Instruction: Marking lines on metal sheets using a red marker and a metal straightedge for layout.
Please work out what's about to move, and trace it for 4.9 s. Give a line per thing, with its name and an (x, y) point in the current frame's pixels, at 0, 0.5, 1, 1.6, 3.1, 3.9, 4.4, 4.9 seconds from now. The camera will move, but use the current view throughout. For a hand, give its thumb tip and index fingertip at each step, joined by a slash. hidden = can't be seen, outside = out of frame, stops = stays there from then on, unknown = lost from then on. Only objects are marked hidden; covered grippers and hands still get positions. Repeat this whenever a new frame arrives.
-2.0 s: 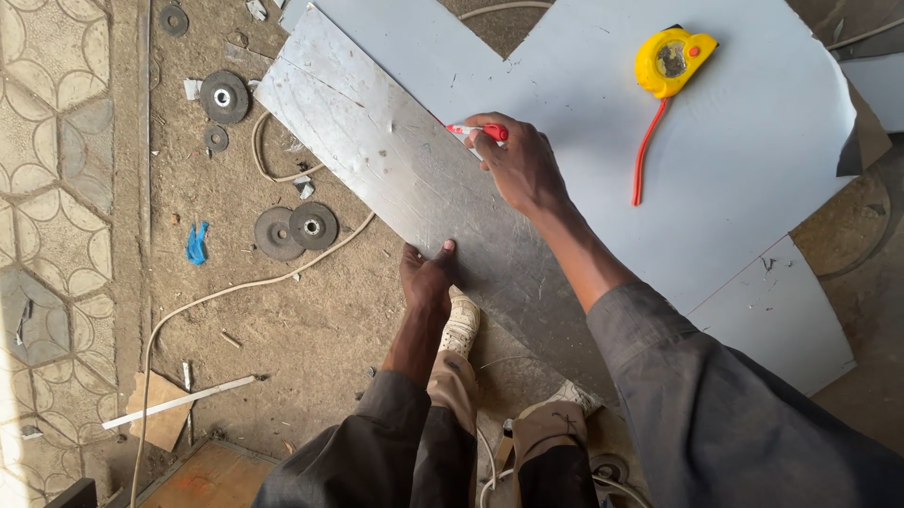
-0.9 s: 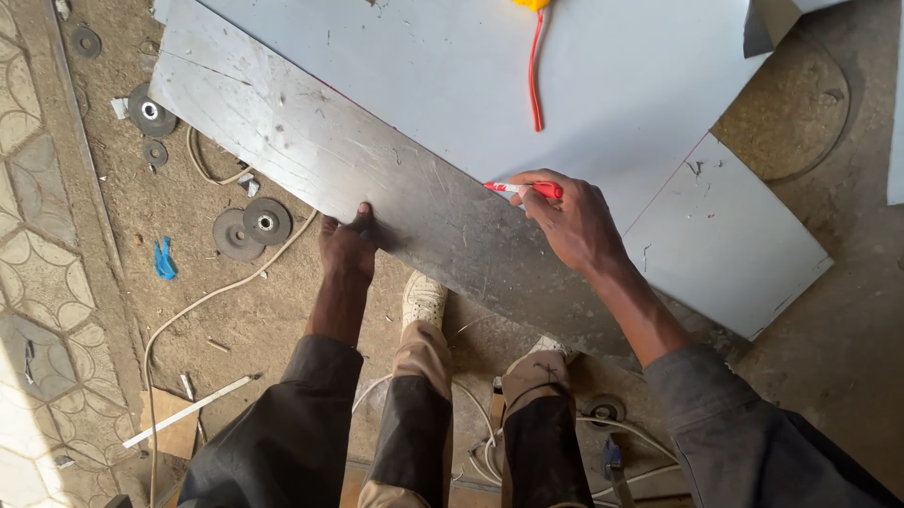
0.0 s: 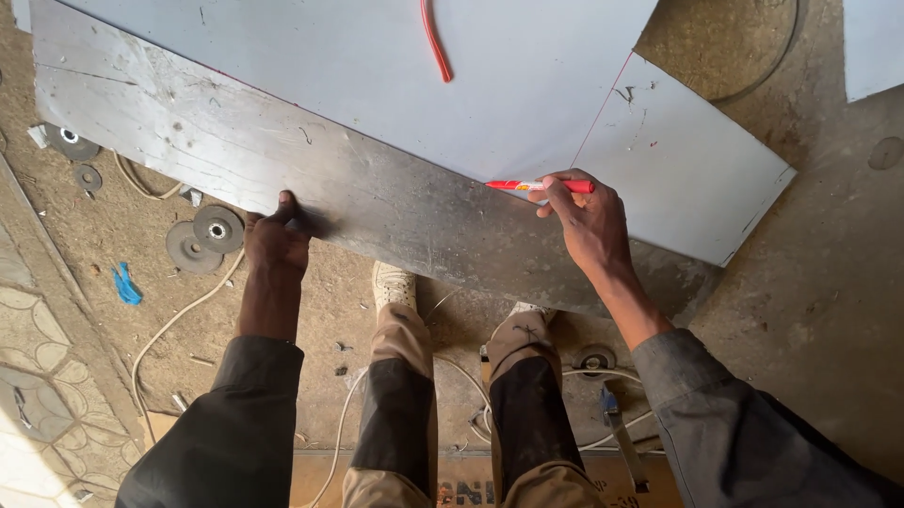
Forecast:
long metal straightedge: (353, 190) (357, 194) (359, 195) (358, 196) (271, 177) (235, 163) (258, 125) outside
red marker: (540, 185) (546, 183) (587, 200) (560, 201) (273, 113) (436, 174) (488, 137) outside
left hand: (280, 199)/(269, 199) (281, 197)/(269, 197) (280, 199)/(268, 200) (282, 198)/(267, 196) (263, 191)/(254, 199) (213, 188)/(214, 194) (171, 114)/(157, 116) outside
right hand: (548, 188)/(534, 186) (536, 181)/(545, 183) (581, 187)/(589, 202) (552, 191)/(557, 201) (260, 116)/(270, 113) (410, 191)/(415, 183) (447, 153)/(471, 152) outside

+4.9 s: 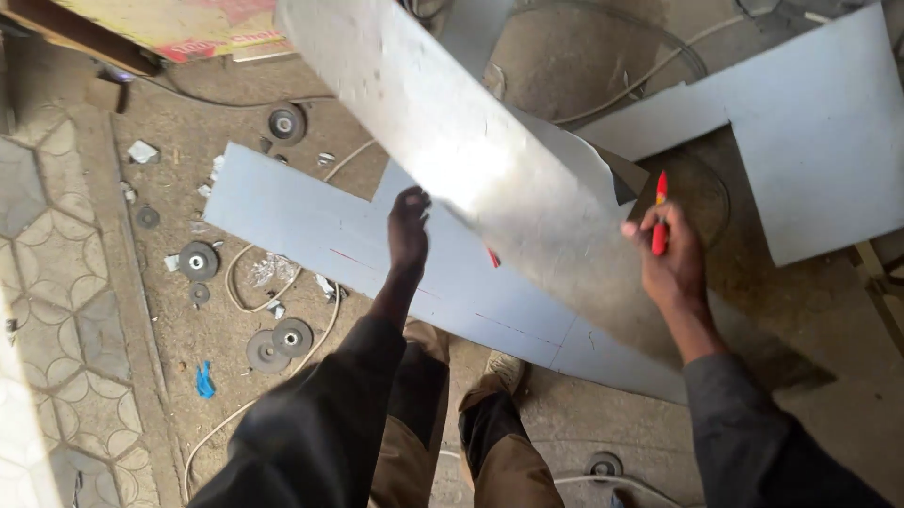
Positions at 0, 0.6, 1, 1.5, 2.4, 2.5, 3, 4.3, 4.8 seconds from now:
long metal straightedge: (516, 190) (503, 136) (471, 128) (492, 142) (506, 152) (508, 152) (511, 155) (515, 148) (500, 148)
red marker: (661, 214) (616, 108) (602, 123) (687, 175) (688, 168) (688, 166) (685, 165) (690, 158) (715, 121)
left hand: (412, 200)/(419, 188) (432, 143)/(414, 151) (422, 137)/(402, 148) (421, 137)/(389, 155) (425, 138)/(399, 153) (423, 140)/(399, 155) (420, 145)/(408, 159) (427, 138)/(409, 151) (426, 137)/(406, 151)
right hand: (626, 227)/(648, 233) (590, 128)/(618, 130) (573, 142)/(589, 140) (645, 181)/(666, 177) (656, 179)/(680, 175) (657, 179)/(679, 175) (653, 179)/(677, 175) (654, 169)/(678, 167) (703, 99)/(689, 110)

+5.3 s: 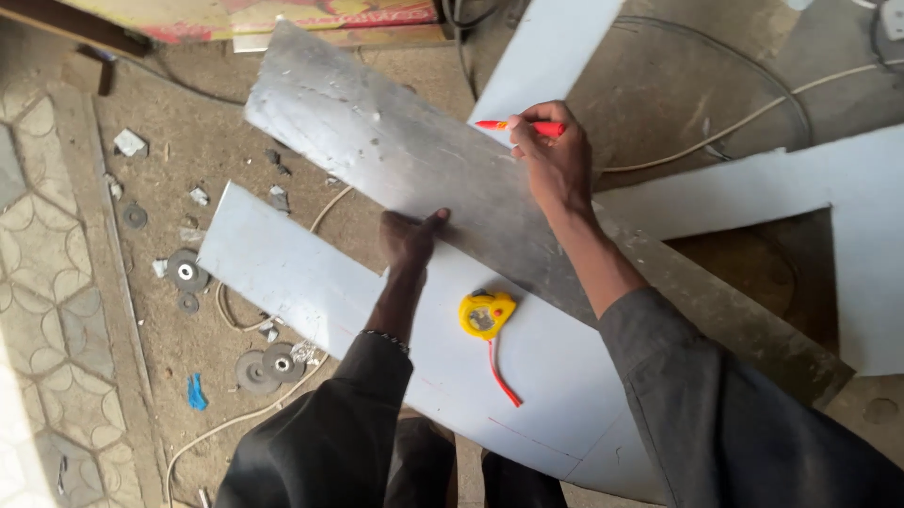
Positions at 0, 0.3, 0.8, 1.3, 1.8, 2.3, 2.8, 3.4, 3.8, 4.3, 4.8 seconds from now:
long metal straightedge: (501, 219) (489, 209) (493, 209) (493, 211) (503, 215) (518, 228) (544, 235) (470, 354) (421, 333) (386, 338) (415, 350)
red marker: (520, 127) (508, 122) (521, 132) (561, 152) (655, 158) (744, 269) (768, 282) (759, 276) (430, 199) (363, 224) (401, 228)
left hand: (451, 209)/(418, 218) (442, 208)/(409, 220) (445, 210)/(409, 226) (449, 210)/(409, 228) (446, 210)/(412, 220) (452, 212)/(408, 231) (451, 205)/(425, 205) (346, 369)/(326, 422) (344, 440)/(354, 448) (351, 452)/(361, 463) (389, 452)/(392, 445)
right hand: (511, 118)/(522, 121) (498, 114)/(508, 118) (513, 127)/(521, 132) (555, 146)/(560, 154) (637, 158)/(625, 150) (705, 283)/(717, 280) (723, 297)/(732, 292) (714, 299)/(719, 296) (434, 232)/(437, 228) (373, 245)/(369, 243) (422, 262)/(410, 253)

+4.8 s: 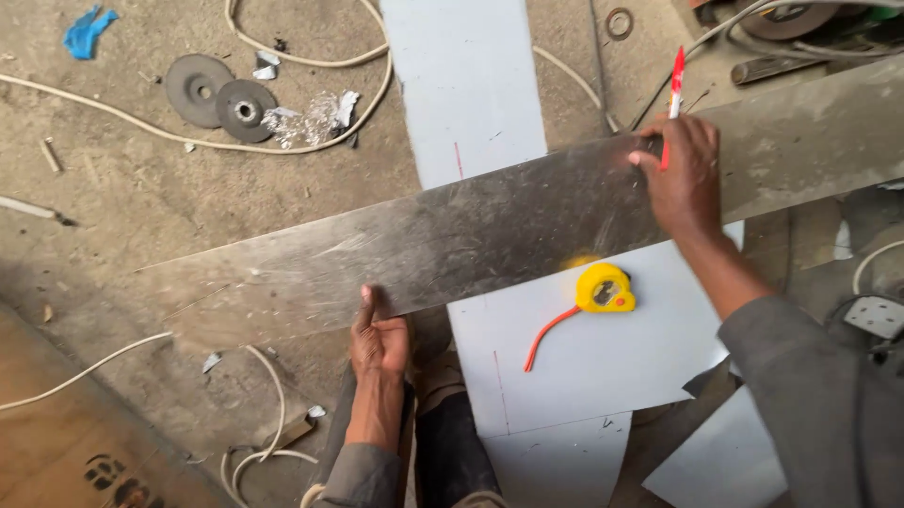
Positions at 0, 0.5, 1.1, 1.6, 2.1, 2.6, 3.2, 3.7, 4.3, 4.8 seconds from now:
long metal straightedge: (523, 223) (540, 211) (522, 216) (528, 215) (527, 213) (527, 213) (530, 214) (535, 214) (544, 211) (542, 215)
left hand: (369, 289)/(369, 285) (425, 270)/(414, 261) (426, 271)/(421, 270) (429, 271)/(421, 270) (429, 266)/(418, 262) (426, 270)/(415, 263) (426, 272)/(415, 265) (426, 271)/(413, 263) (425, 273)/(413, 265) (424, 278)/(414, 271)

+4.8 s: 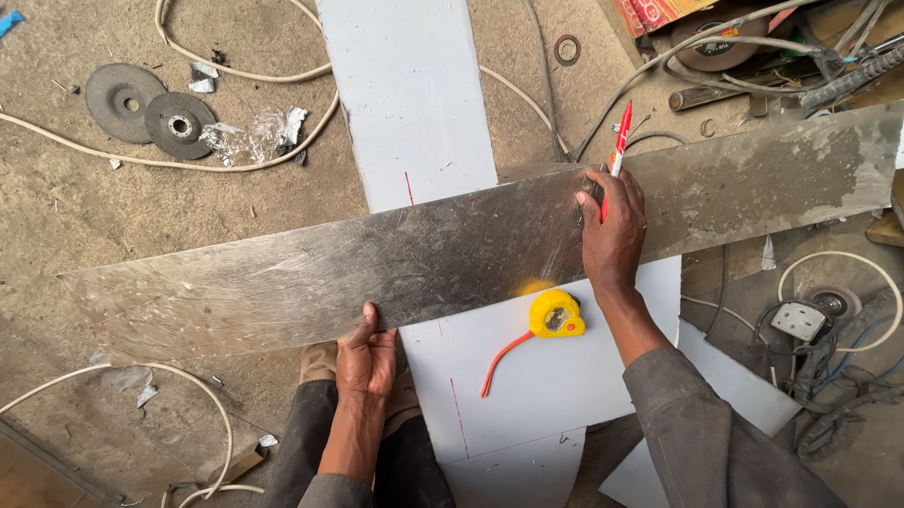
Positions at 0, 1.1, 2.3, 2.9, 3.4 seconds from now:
long metal straightedge: (487, 248) (485, 245) (469, 249) stops
red marker: (616, 161) (614, 158) (415, 178) (410, 182) (482, 170)
right hand: (582, 191)/(588, 170) (580, 195)/(584, 170) (409, 165)/(419, 176) (405, 175)/(413, 183) (479, 160)/(483, 166)

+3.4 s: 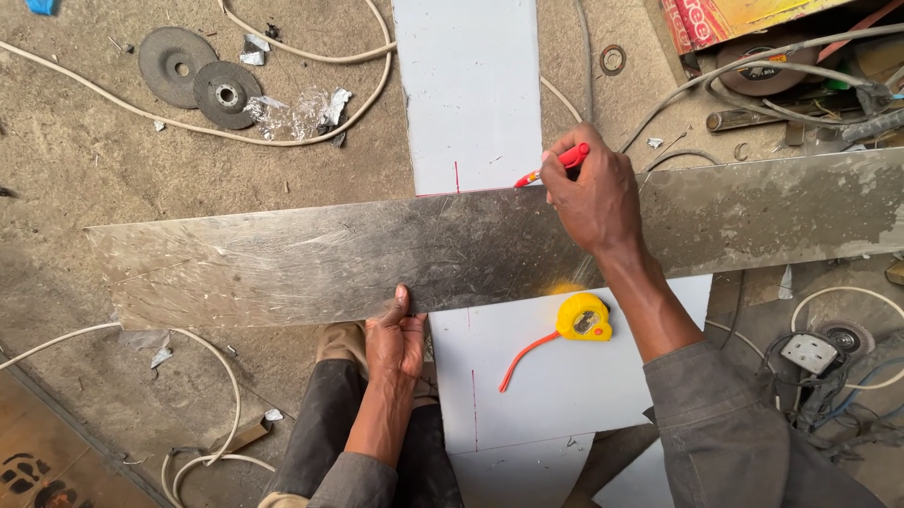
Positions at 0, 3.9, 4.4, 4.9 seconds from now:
long metal straightedge: (508, 246) outside outside outside
red marker: (551, 167) hidden hidden outside
left hand: (402, 295)/(395, 288) outside outside outside

